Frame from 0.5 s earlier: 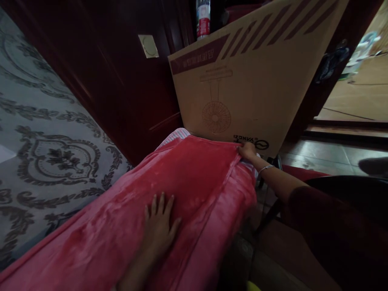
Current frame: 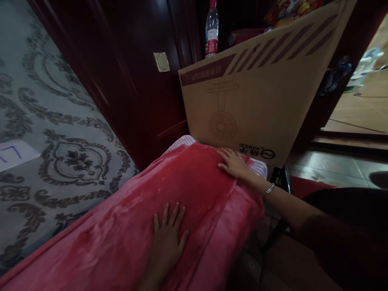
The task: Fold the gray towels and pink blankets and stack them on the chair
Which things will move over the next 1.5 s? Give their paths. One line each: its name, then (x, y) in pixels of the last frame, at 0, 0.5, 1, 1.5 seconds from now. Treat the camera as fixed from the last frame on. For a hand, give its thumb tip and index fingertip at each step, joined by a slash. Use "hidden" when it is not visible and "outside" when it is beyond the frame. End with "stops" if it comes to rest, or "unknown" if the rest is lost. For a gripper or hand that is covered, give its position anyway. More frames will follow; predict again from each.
left hand: (182, 230)/(184, 210) (168, 222)/(174, 206) (144, 211)/(141, 200) (144, 210)/(141, 200)
right hand: (221, 164)/(220, 154) (201, 166)/(200, 159) (191, 155)/(189, 151) unknown

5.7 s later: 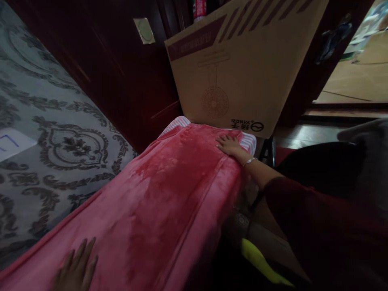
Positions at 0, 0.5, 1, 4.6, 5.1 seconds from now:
pink fleece blanket: (124, 222) (124, 222) (124, 222) (160, 212) (156, 214)
left hand: (101, 265)/(97, 238) (165, 267)/(160, 240) (169, 284)/(172, 254) unknown
right hand: (216, 145)/(216, 140) (212, 172)/(210, 163) (196, 204)/(189, 194) unknown

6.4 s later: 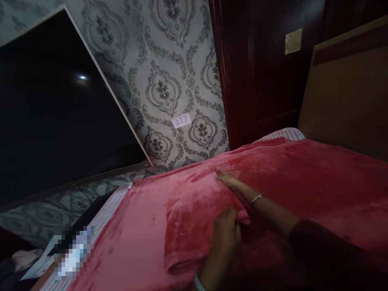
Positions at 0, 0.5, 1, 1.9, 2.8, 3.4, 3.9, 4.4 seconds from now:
pink fleece blanket: (252, 190) (251, 192) (253, 193) (252, 186) (252, 189) (253, 192) (250, 200) (245, 198)
left hand: (235, 226)/(245, 223) (257, 233)/(260, 231) (188, 179)/(186, 175) (214, 164)/(213, 165) unknown
right hand: (212, 175)/(210, 170) (221, 174)/(220, 166) (226, 187)/(224, 175) (232, 190)/(232, 178) (239, 196)/(238, 186) (268, 226)/(265, 216) (237, 233)/(239, 242) (225, 254)/(231, 265)

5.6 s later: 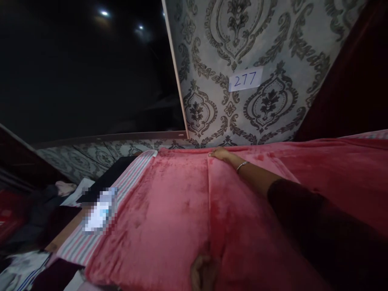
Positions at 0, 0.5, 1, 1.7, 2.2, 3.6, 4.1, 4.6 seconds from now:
pink fleece blanket: (306, 198) (317, 199) (332, 201) stops
right hand: (207, 156)/(211, 158) (232, 158)/(230, 150) unknown

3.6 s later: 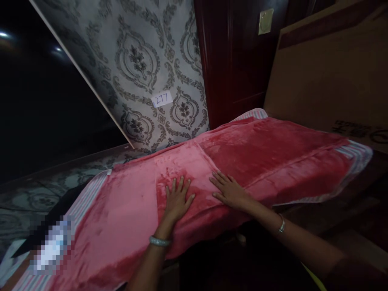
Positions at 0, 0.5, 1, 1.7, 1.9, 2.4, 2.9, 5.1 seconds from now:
pink fleece blanket: (221, 162) (221, 162) (221, 162) (221, 162) (221, 162) (221, 162) (221, 162) (205, 158)
left hand: (192, 195)/(189, 181) (172, 175)/(175, 168) (176, 169)/(173, 163) (175, 159)/(171, 155) (175, 160)/(171, 156) (175, 160)/(171, 156) (175, 159)/(171, 155) (159, 138)/(155, 143)
right hand: (212, 194)/(208, 180) (187, 172)/(184, 163) (195, 163)/(198, 155) (198, 148)/(197, 144) (194, 147)/(193, 144) (186, 153)/(190, 147) (193, 158)/(195, 148) unknown

